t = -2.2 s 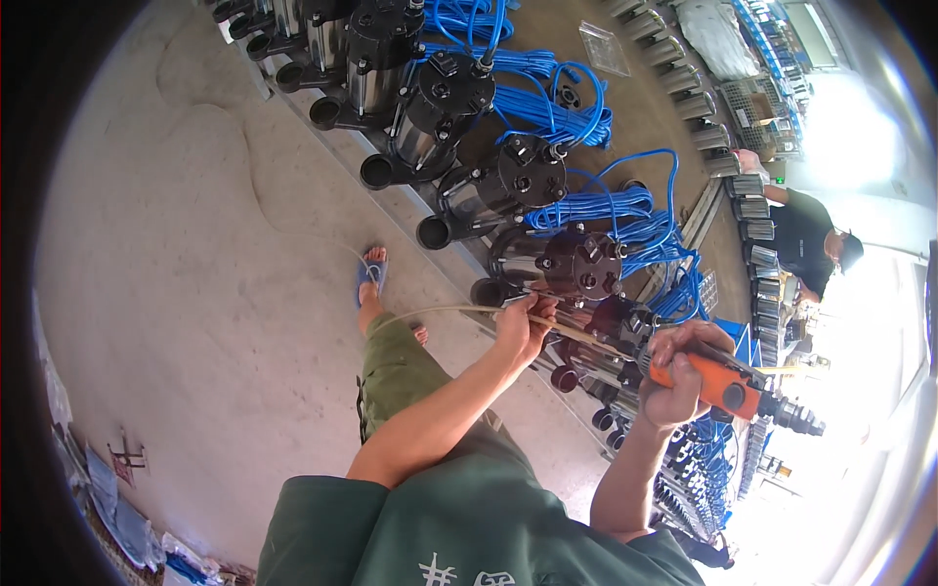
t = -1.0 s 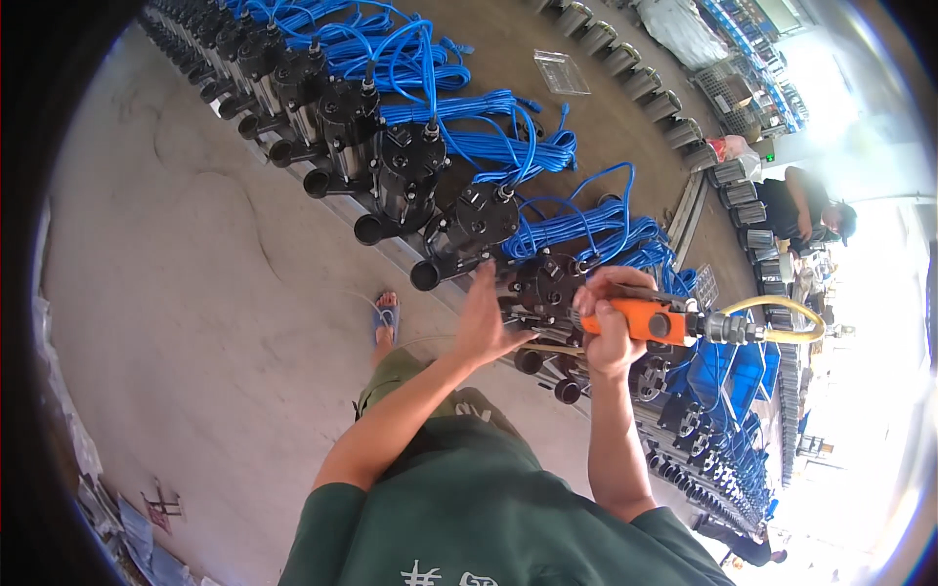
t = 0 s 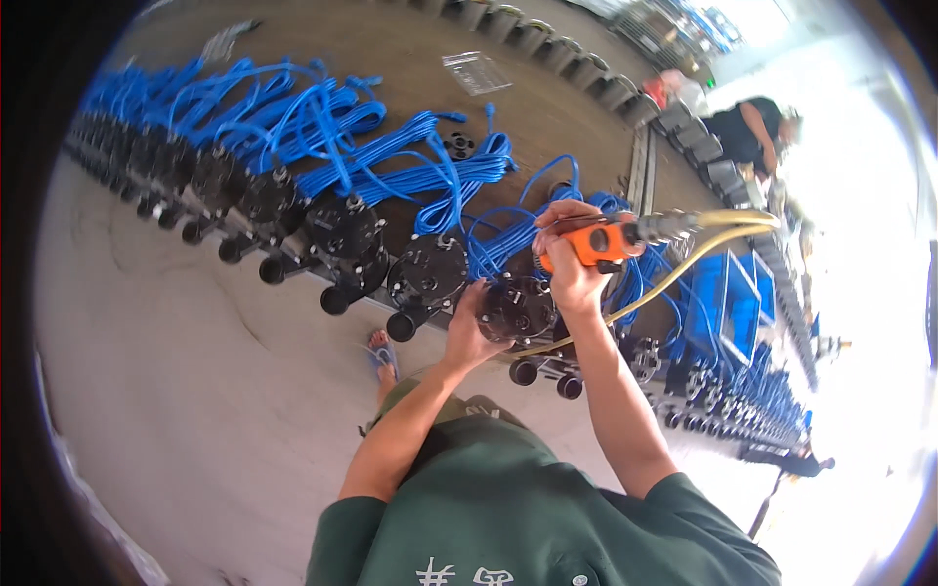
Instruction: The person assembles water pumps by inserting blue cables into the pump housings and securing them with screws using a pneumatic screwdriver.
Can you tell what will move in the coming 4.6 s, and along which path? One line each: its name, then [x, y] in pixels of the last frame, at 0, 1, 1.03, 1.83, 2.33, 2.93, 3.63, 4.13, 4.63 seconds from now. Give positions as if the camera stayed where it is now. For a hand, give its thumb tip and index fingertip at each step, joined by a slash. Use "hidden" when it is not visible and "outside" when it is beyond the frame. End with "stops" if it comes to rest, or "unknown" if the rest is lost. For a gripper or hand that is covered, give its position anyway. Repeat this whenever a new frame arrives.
orange pneumatic screwdriver with air hose: [594, 245] [612, 272] [606, 269] [643, 341] [608, 338] [731, 402] [733, 379] [684, 354] [719, 348]
left hand: [510, 341]/[482, 282] [499, 331]/[472, 298] [498, 331]/[471, 297] [507, 342]/[506, 336] [508, 344]/[507, 340] [594, 272]/[591, 269] [548, 326]/[555, 337] [551, 333]/[552, 337] [534, 323]/[533, 319]
right hand: [548, 236]/[555, 213] [594, 272]/[598, 263] [588, 270]/[590, 262] [615, 339]/[621, 321] [588, 346]/[587, 333] [711, 371]/[718, 361] [697, 356]/[713, 346] [656, 327]/[663, 322] [689, 326]/[695, 321]

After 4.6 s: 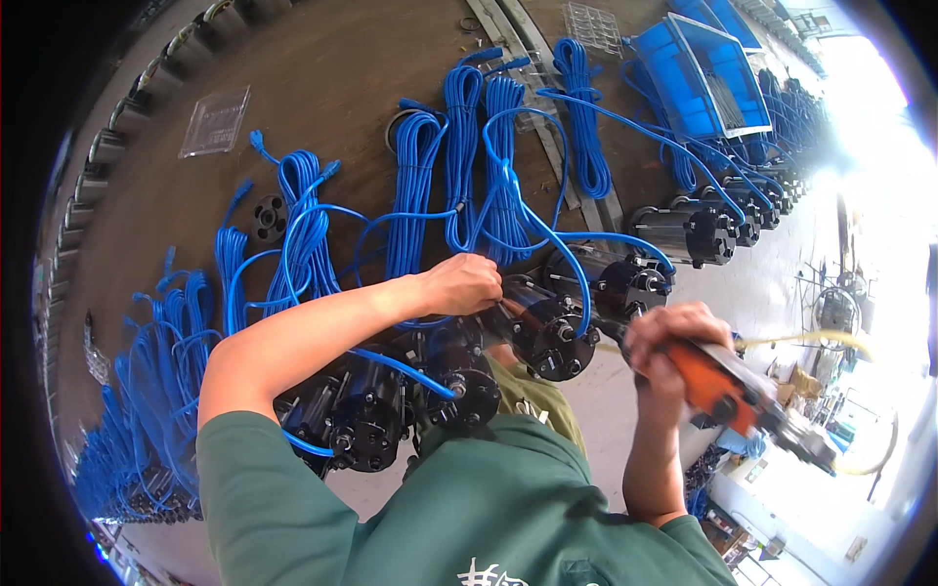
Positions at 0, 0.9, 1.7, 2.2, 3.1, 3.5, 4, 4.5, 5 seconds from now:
orange pneumatic screwdriver with air hose: [711, 387] [604, 370] [755, 406] [712, 385] [657, 387] [556, 365] [616, 281] [627, 333] [593, 328]
left hand: [489, 306]/[485, 300] [486, 291]/[486, 288] [527, 308]/[539, 301] [538, 307]/[541, 301] [537, 315]/[475, 337] [537, 307]/[475, 313] [529, 308]/[488, 320] [534, 310]/[474, 313] [547, 313]/[474, 302]
right hand: [651, 358]/[666, 323] [542, 352]/[541, 337] [714, 407]/[725, 386] [665, 384]/[666, 361] [593, 401]/[580, 399] [523, 392]/[510, 391] [583, 308]/[581, 301] [581, 355]/[579, 350] [524, 342]/[520, 345]

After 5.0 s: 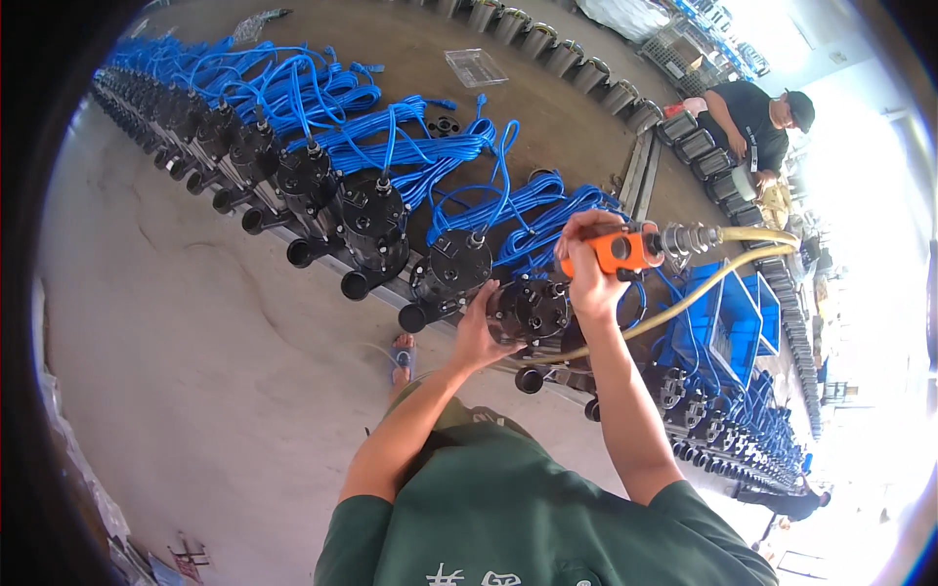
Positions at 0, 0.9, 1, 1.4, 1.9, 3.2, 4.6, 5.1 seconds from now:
orange pneumatic screwdriver with air hose: [616, 252] [707, 407] [692, 412] [656, 383] [619, 349] [726, 370] [658, 338] [659, 328]
left hand: [523, 344]/[493, 284] [523, 367]/[520, 354] [525, 359]/[523, 351] [526, 355]/[525, 351] [519, 354]/[518, 349] [561, 336]/[562, 345] [540, 330]/[539, 325] [607, 256]/[605, 251]
right hand: [572, 236]/[576, 227] [668, 382]/[682, 361] [655, 389]/[668, 366] [623, 369]/[634, 351] [590, 350]/[592, 332] [692, 351]/[703, 343] [626, 313]/[633, 301] [624, 311]/[630, 294]

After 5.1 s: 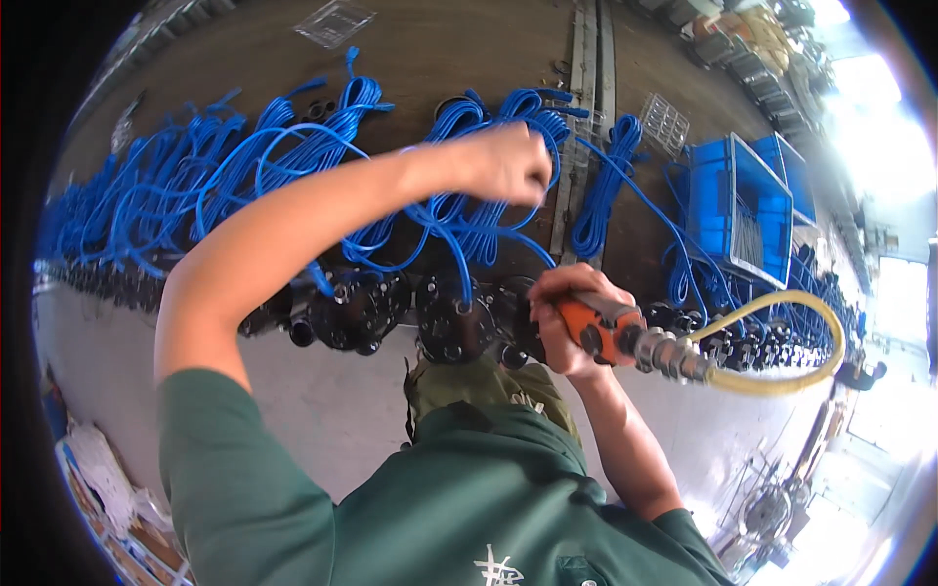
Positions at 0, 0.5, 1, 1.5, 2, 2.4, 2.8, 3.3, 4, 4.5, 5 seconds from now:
orange pneumatic screwdriver with air hose: [598, 325] [730, 514] [688, 545] [675, 455] [638, 382] [629, 374] [568, 357] [651, 343] [630, 323] [568, 347] [563, 352]
left hand: [534, 199]/[533, 190] [486, 375]/[489, 377] [534, 334]/[544, 331] [536, 313]/[546, 310] [536, 313]/[545, 311] [517, 353]/[524, 371] [546, 315]/[477, 293] [522, 312]/[472, 290] [526, 313]/[478, 299] [540, 316]/[478, 288] [552, 326]/[491, 286]
right hand: [543, 308]/[543, 287] [700, 505]/[721, 482] [655, 523]/[672, 513] [637, 438]/[644, 411] [596, 374]/[602, 358] [587, 369]/[582, 352] [514, 363]/[508, 356] [595, 344]/[594, 337] [590, 341]/[582, 328] [511, 362]/[502, 350] [518, 357]/[505, 340]

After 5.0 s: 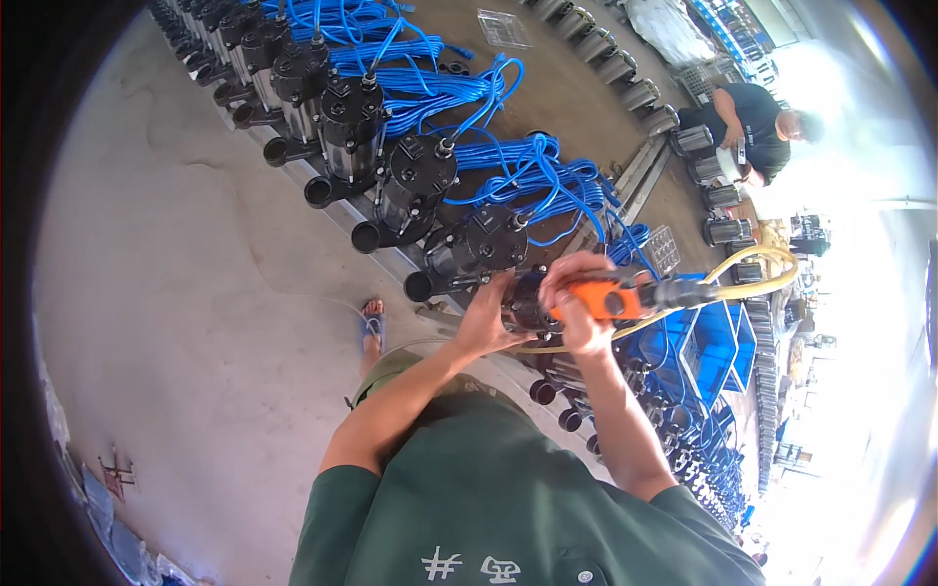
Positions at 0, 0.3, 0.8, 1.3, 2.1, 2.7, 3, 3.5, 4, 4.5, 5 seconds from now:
orange pneumatic screwdriver with air hose: [601, 299] [642, 289] [618, 247] [664, 356] [684, 399] [689, 447] [652, 394] [648, 392] [653, 405] [647, 410] [646, 413]
left hand: [533, 336]/[509, 271] [532, 336]/[517, 273] [529, 334]/[516, 270] [524, 333]/[505, 270] [503, 331]/[482, 291] [541, 365]/[541, 360] [535, 361]/[536, 356] [534, 364]/[537, 359] [537, 372]/[538, 367] [620, 305]/[620, 298] [568, 322]/[562, 319]
right hand: [557, 294]/[560, 271] [593, 274]/[600, 244] [581, 234]/[585, 223] [623, 340]/[635, 314] [654, 373]/[668, 357] [667, 424]/[682, 414] [628, 386]/[637, 377] [626, 389]/[631, 371] [628, 390]/[636, 376] [631, 397]/[638, 383] [627, 398]/[636, 386]

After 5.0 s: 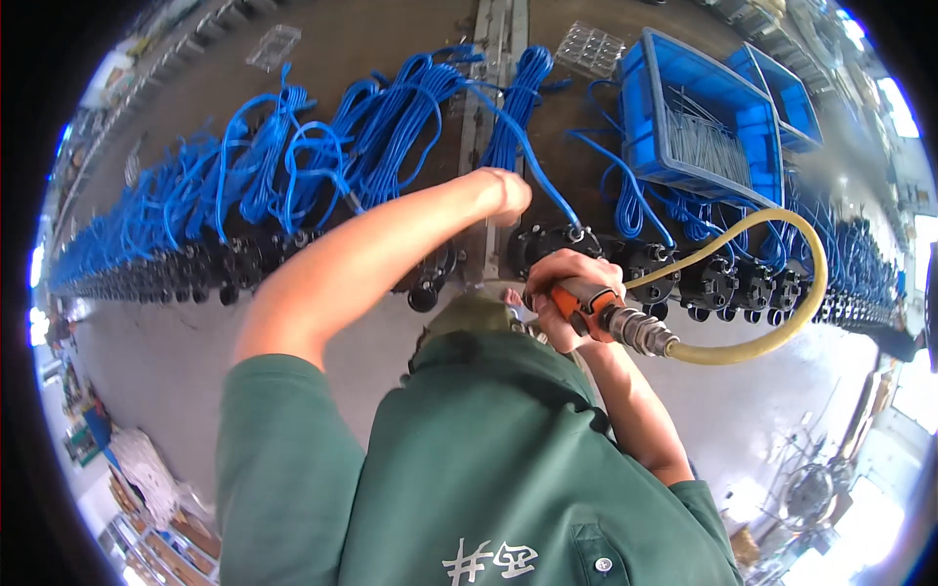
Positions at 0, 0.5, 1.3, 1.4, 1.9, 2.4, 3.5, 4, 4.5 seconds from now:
orange pneumatic screwdriver with air hose: [585, 306] [614, 310] [642, 282] [617, 247] [597, 211] [690, 315] [585, 205] [590, 192] [638, 169]
left hand: [503, 217]/[503, 214] [528, 287]/[523, 261] [514, 245]/[522, 227] [518, 243]/[526, 230] [525, 237]/[536, 228] [522, 237]/[532, 232] [524, 232]/[534, 230] [516, 229]/[536, 215] [637, 248]/[581, 171]
right hand: [545, 299]/[538, 283] [553, 302]/[563, 266] [566, 258]/[582, 221] [554, 233]/[560, 203] [548, 209]/[548, 185] [609, 273]/[643, 220] [536, 202]/[535, 175] [539, 196]/[536, 164] [527, 202]/[527, 164]

